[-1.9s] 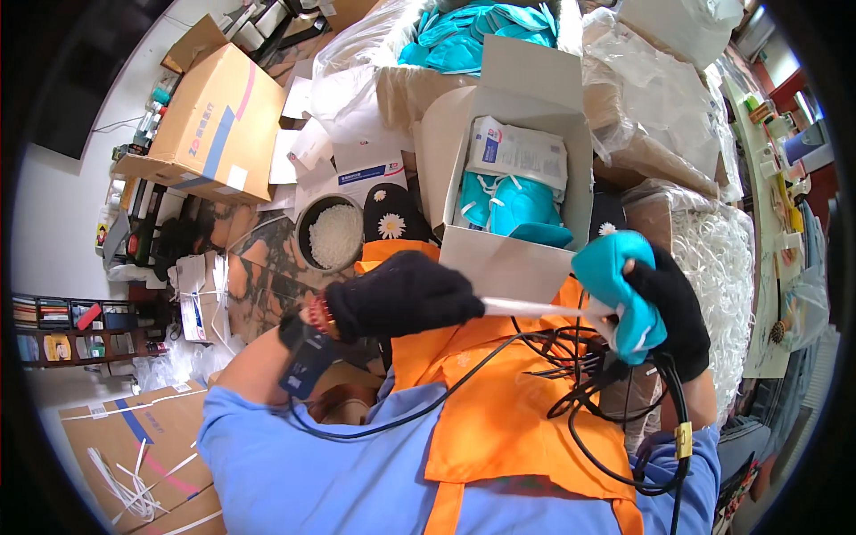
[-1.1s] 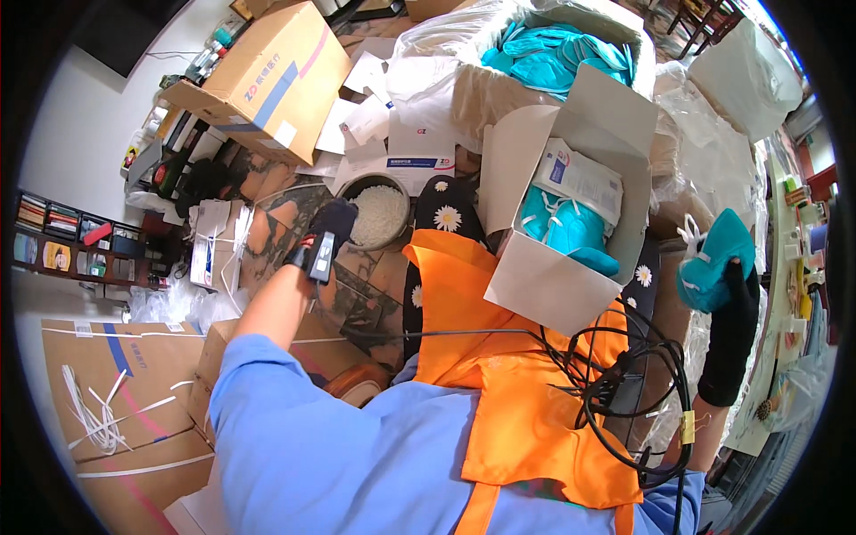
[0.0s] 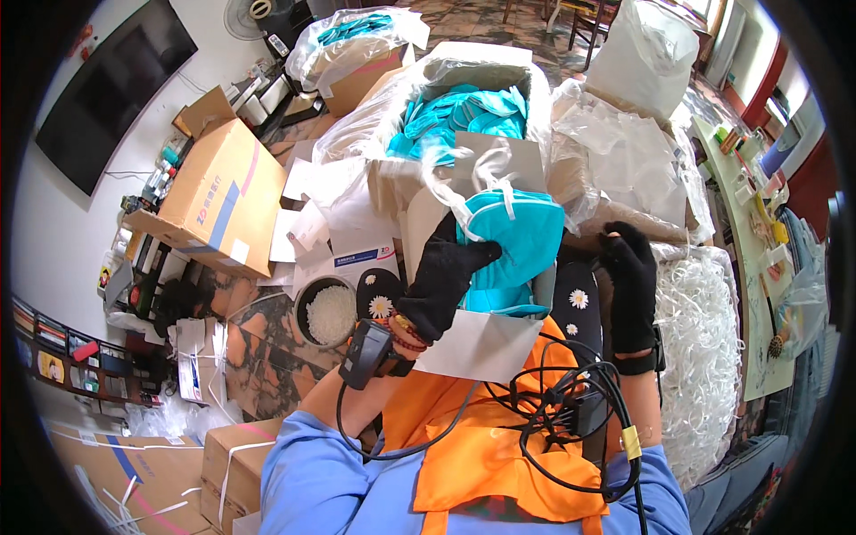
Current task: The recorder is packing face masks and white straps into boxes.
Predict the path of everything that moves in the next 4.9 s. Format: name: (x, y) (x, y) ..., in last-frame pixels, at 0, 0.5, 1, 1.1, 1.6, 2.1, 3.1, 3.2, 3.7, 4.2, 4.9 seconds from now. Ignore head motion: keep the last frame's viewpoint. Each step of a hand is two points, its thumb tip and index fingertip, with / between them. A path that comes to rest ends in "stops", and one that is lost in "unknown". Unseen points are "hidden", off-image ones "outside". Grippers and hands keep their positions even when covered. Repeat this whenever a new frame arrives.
stack of teal face masks: (515, 238) (548, 261) (551, 263) (544, 273) (547, 275) (559, 309) (552, 285) (546, 280) (512, 289) (486, 291) (495, 291)
bundle of white straps: hidden hidden hidden hidden hidden hidden hidden hidden (547, 239) (516, 279) (552, 304)
left hand: (497, 248)/(488, 219) (410, 208)/(415, 182) (520, 242)/(510, 239) (535, 236)/(533, 232) (487, 212)/(484, 203) (513, 281)/(517, 283) (484, 233)/(473, 205) (515, 248)/(499, 233) (502, 277)/(522, 237) (477, 254)/(489, 241) (513, 232)/(499, 230)
right hand: (608, 245)/(607, 225) (559, 271)/(560, 250) (558, 276)/(558, 251) (554, 280)/(550, 256) (562, 278)/(556, 255) (575, 294)/(566, 272) (575, 270)/(565, 252) (568, 268)/(558, 254) (570, 251)/(606, 201) (526, 304)/(525, 271) (521, 270)/(534, 180)

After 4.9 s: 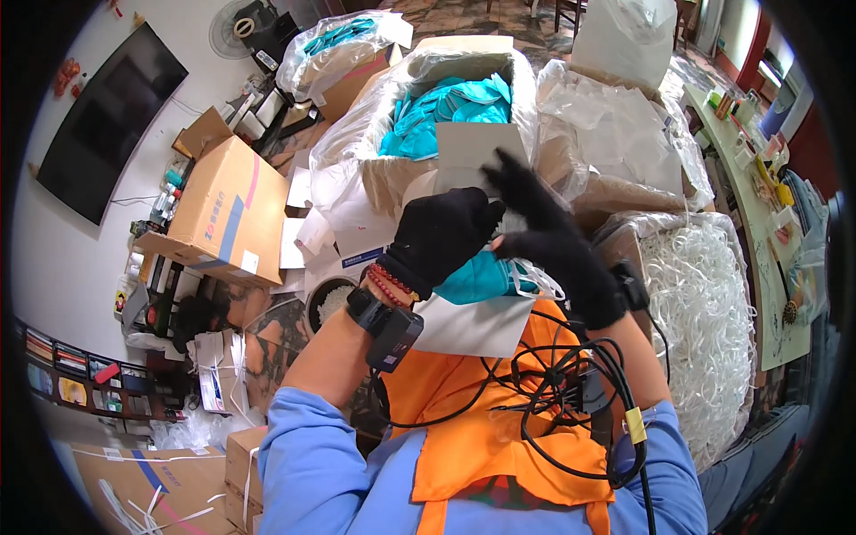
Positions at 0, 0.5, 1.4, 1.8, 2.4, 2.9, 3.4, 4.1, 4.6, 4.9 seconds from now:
stack of teal face masks: (479, 274) (458, 259) (461, 213) (471, 239) (492, 244) (469, 244) (455, 224) (490, 247) (469, 253) (442, 205)
bundle of white straps: (538, 281) (490, 228) (433, 427) (521, 221) (522, 224) (509, 229) (453, 274) (513, 229) (492, 267) (482, 308)
left hand: (489, 214)/(477, 213) (481, 201)/(482, 183) (436, 161)/(433, 171) (460, 157)/(466, 181) (507, 203)/(485, 204) (458, 197)/(467, 174) (454, 190)/(455, 171) (495, 193)/(486, 195) (477, 199)/(478, 187) (419, 162)/(418, 156)
right hand: (495, 249)/(500, 160) (484, 233)/(479, 216) (438, 348)/(447, 346) (514, 204)/(508, 195) (493, 240)/(494, 217) (515, 256)/(509, 230) (439, 293)/(437, 274) (506, 243)/(512, 226) (486, 280)/(481, 269) (490, 309)/(482, 301)

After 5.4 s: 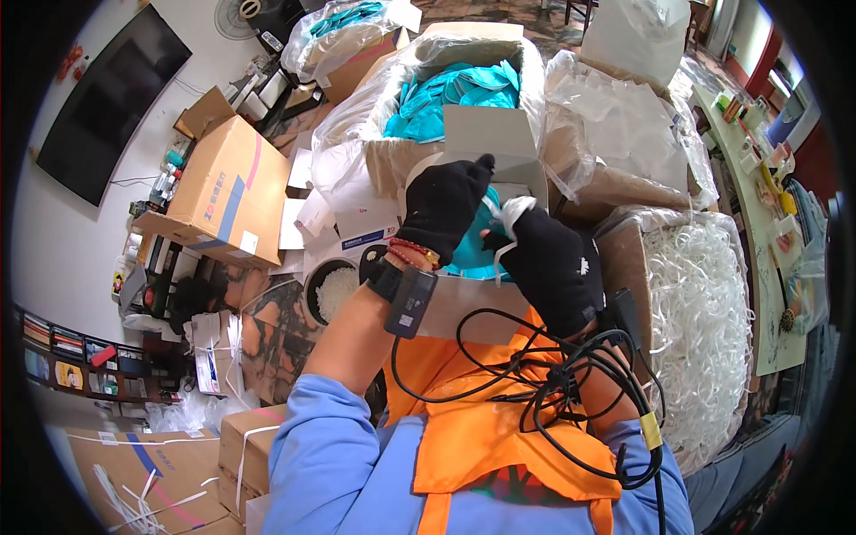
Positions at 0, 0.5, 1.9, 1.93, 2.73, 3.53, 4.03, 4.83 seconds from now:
stack of teal face masks: (479, 230) (496, 212) hidden hidden hidden hidden hidden hidden
stack of teal face masks: hidden hidden (509, 260) (509, 258) (496, 199) (484, 212) (469, 204) (512, 169)
bundle of white straps: (510, 221) (534, 206) (746, 319) (748, 321) hidden hidden hidden hidden
left hand: (479, 174)/(477, 163) (477, 164)/(476, 152) (483, 263)/(497, 248) (482, 259)/(496, 246) (469, 203)/(468, 197) (471, 225)/(475, 208) (468, 217)/(472, 201) (466, 183)/(456, 166)
right hand: (510, 227)/(519, 205) (503, 216)/(505, 219) (744, 340)/(752, 316) (745, 338)/(753, 315) (736, 308)/(745, 288) (589, 158)/(592, 152) (511, 203)/(504, 194) (550, 191)/(551, 184)

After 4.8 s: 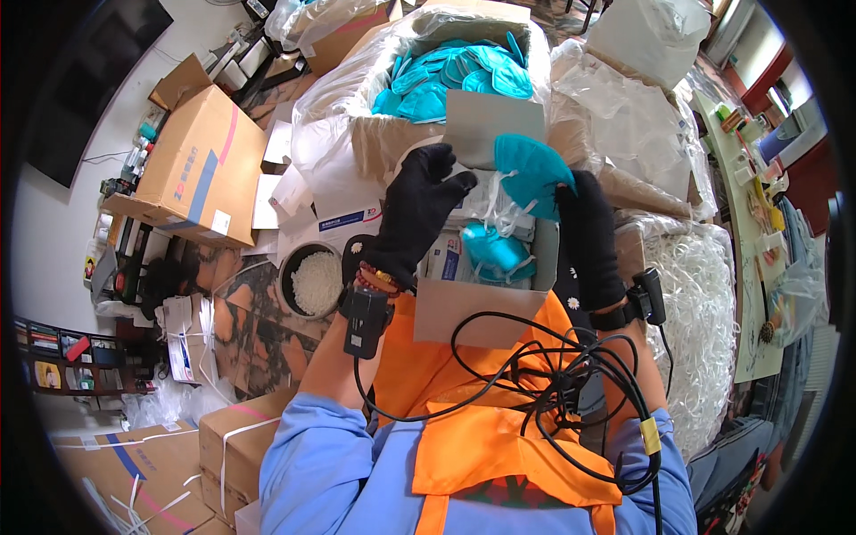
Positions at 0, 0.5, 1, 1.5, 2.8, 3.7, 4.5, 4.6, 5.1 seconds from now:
stack of teal face masks: (534, 174) (589, 156) (580, 166) (552, 164) (581, 147) (571, 168) (565, 165) (562, 167) (558, 175)
teal face mask: (492, 249) (492, 249) (498, 236) (526, 127) hidden hidden hidden hidden hidden
teal face mask: hidden hidden (508, 257) (508, 257) (495, 263) (514, 174) hidden hidden hidden
left hand: (464, 178)/(452, 157) (497, 203)/(485, 193) (475, 237)/(477, 217) (510, 144)/(506, 122) (478, 254)/(475, 235) (527, 152)/(533, 144) (475, 233)/(477, 231) (476, 235)/(478, 233) (478, 240)/(481, 237)
right hand: (558, 192)/(558, 184) (587, 167)/(588, 158) (589, 178)/(587, 168) (567, 176)/(564, 157) (601, 166)/(596, 157) (597, 176)/(589, 175) (596, 176)/(586, 171) (594, 178)/(583, 174) (590, 187)/(578, 181)

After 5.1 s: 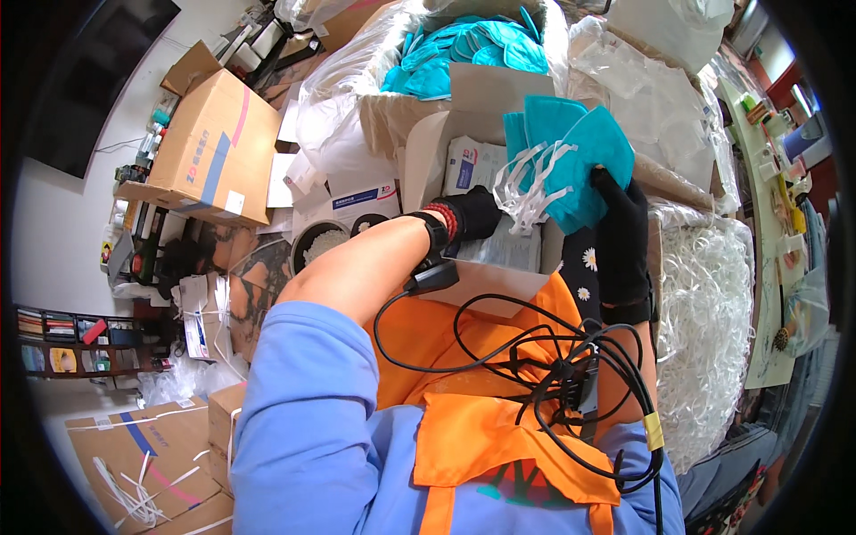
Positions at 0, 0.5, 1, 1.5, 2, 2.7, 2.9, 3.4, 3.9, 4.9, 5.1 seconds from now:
stack of teal face masks: (571, 158) (558, 158) (537, 169) (523, 142) (559, 131) (567, 149) (576, 152) (564, 162) (584, 167) (574, 191) (545, 179)
bundle of white straps: hidden hidden hidden hidden hidden (530, 179) (535, 181) (524, 179) (514, 207) (496, 165) (466, 162)
left hand: (491, 222)/(494, 218) (315, 225)/(317, 213) (472, 148)/(491, 153) (491, 142)/(496, 127) (543, 183)/(539, 154) (539, 201)/(539, 181) (526, 195)/(524, 189) (524, 202)/(531, 209) (494, 224)/(493, 237) (477, 139)/(511, 141) (515, 171)/(510, 148)
right hand: (605, 173)/(594, 165) (594, 172)/(583, 164) (561, 176)/(563, 158) (620, 173)/(603, 143) (576, 164)/(572, 143) (589, 168)/(580, 148) (598, 171)/(591, 153) (574, 190)/(568, 174) (595, 198)/(584, 187) (569, 215)/(568, 203) (541, 210)/(538, 199)

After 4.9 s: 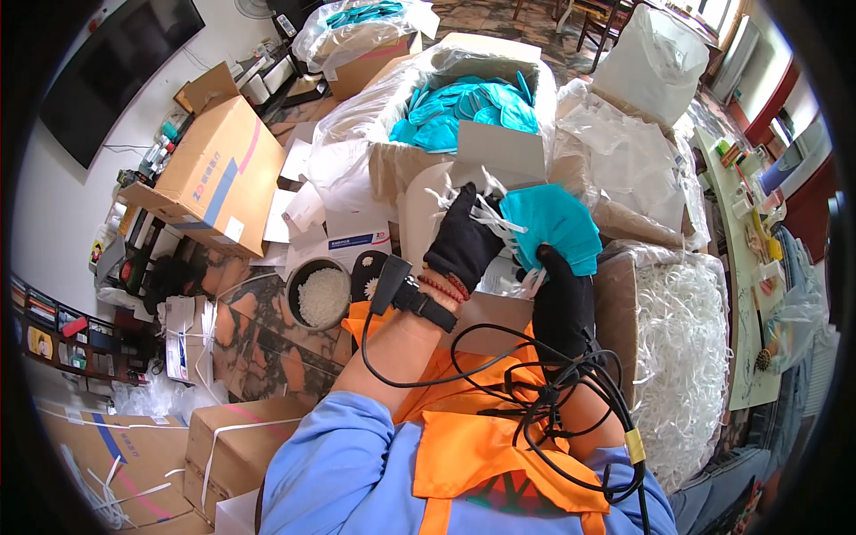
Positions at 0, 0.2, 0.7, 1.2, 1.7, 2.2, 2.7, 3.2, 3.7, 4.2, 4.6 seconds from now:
stack of teal face masks: (551, 227) (527, 219) (513, 215) (504, 255) (495, 297) (585, 268) (603, 246) (602, 236) (619, 227) (514, 194) (497, 197)
bundle of white straps: (484, 210) (460, 206) (438, 173) (426, 179) (411, 197) (407, 169) (513, 223) (548, 250) (506, 215) hidden hidden
left hand: (469, 188)/(497, 190) (501, 214)/(497, 195) (454, 176)/(466, 177) (407, 156)/(402, 158) (390, 184)/(379, 178) (372, 125)/(382, 131) (526, 197)/(540, 203) (571, 277)/(552, 283) (511, 230)/(498, 221) (504, 201)/(503, 193) (491, 195)/(485, 192)
right hand: (547, 246)/(546, 238) (524, 243)/(521, 236) (495, 244)/(496, 239) (463, 287)/(469, 286) (455, 340)/(456, 323) (536, 321)/(547, 302) (572, 271)/(576, 281) (579, 256)/(575, 262) (572, 274)/(581, 250) (499, 238)/(495, 252) (495, 259)/(502, 250)

